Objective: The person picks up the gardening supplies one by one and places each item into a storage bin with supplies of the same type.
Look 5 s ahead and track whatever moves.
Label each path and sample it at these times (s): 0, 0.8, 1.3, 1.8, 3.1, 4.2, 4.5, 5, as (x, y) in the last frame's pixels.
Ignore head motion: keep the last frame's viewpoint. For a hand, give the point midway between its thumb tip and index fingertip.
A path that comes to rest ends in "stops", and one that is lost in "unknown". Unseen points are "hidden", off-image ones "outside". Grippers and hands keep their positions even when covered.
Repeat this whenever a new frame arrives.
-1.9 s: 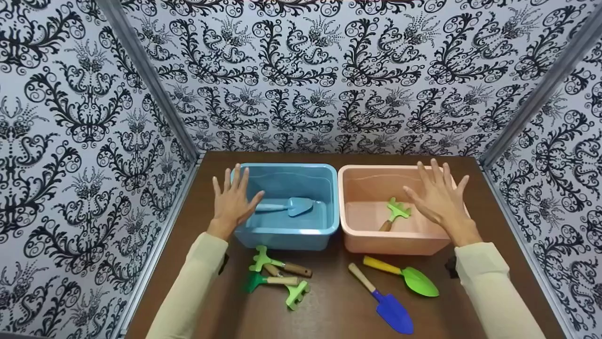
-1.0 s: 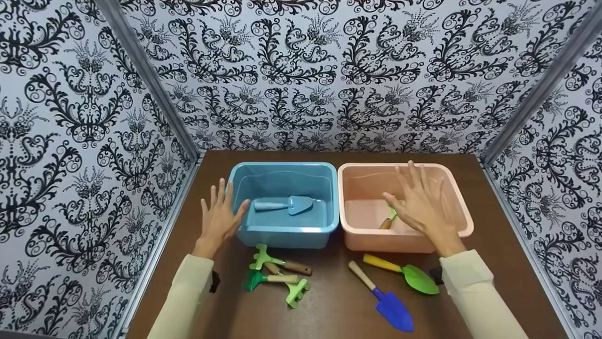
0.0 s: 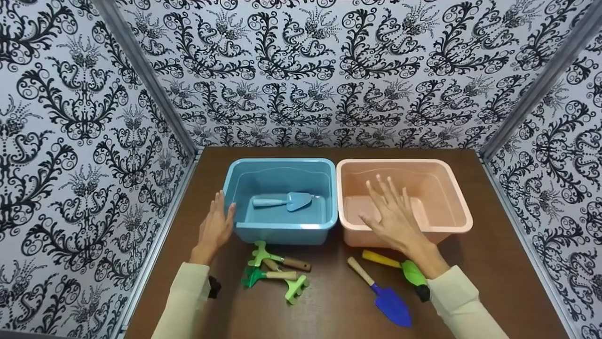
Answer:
left hand: (229, 201) (220, 206) stops
right hand: (366, 201) (355, 227) (345, 245) (345, 252) (356, 266) (360, 273) (361, 275) (363, 278)

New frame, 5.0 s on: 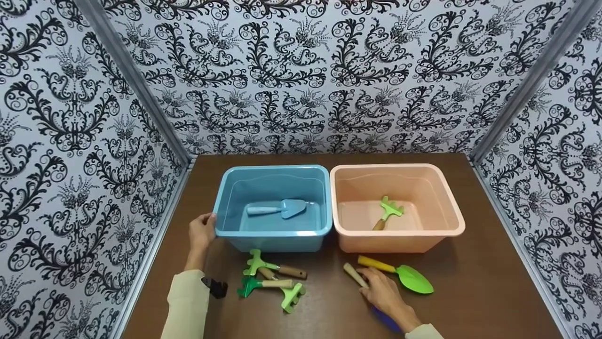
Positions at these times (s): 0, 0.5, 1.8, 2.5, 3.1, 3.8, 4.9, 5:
dark blue trowel with wooden handle: (374, 299) (374, 298) (371, 289) (366, 281) (363, 274) (355, 261) (338, 239) (337, 237)
right hand: (359, 284) (359, 283) (356, 273) (349, 267) (343, 261) (335, 251) (316, 233) (315, 231)

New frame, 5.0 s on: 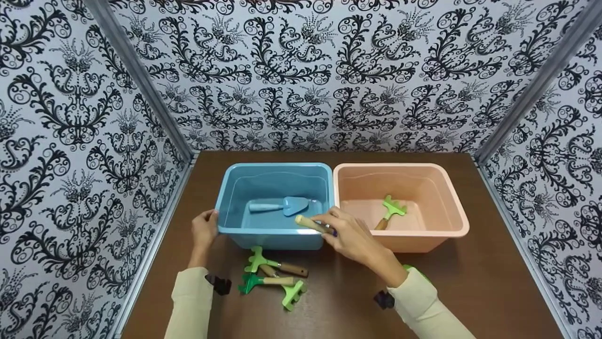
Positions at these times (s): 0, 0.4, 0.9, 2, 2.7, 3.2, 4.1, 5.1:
dark blue trowel with wooden handle: (340, 236) (338, 227) (330, 216) (307, 208) (297, 206) (293, 206) (279, 212) (286, 221)
right hand: (317, 230) (314, 221) (309, 212) (287, 205) (277, 207) (272, 206) (260, 211) (273, 221)

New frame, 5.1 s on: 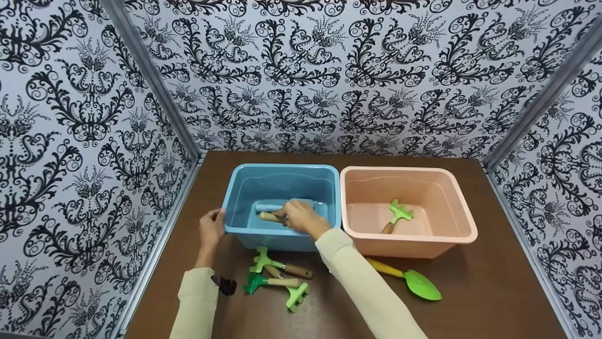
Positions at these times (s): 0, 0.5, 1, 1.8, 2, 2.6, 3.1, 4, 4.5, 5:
right hand: (279, 222) (283, 224) (280, 218) (287, 214) (290, 215) (298, 222) (309, 229) (329, 245) (336, 251) (345, 258)

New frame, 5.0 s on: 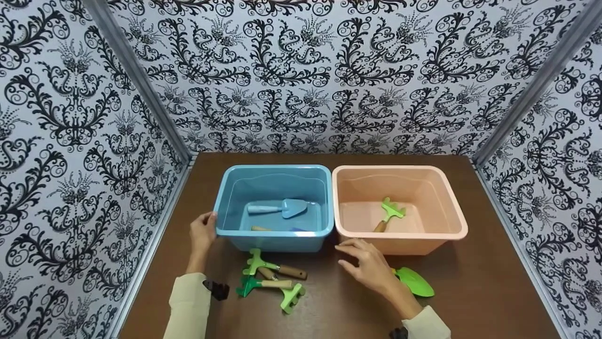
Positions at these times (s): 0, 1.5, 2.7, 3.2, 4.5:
right hand: (339, 257) (370, 263) (372, 270) stops

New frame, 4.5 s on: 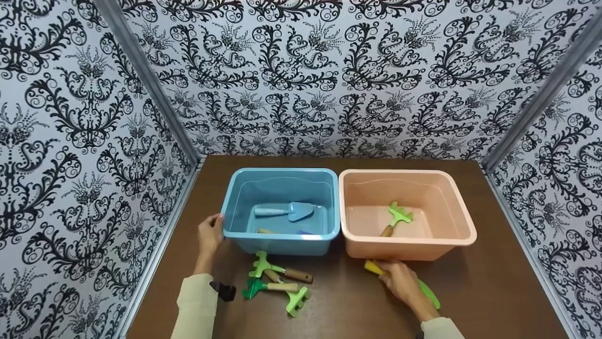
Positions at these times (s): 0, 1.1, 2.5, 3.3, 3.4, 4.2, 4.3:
green trowel with yellow handle: (404, 282) (400, 278) (386, 262) (377, 245) (375, 244) (355, 232) (352, 233)
right hand: (378, 273) (372, 270) (357, 255) (345, 239) (344, 238) (325, 230) (322, 231)

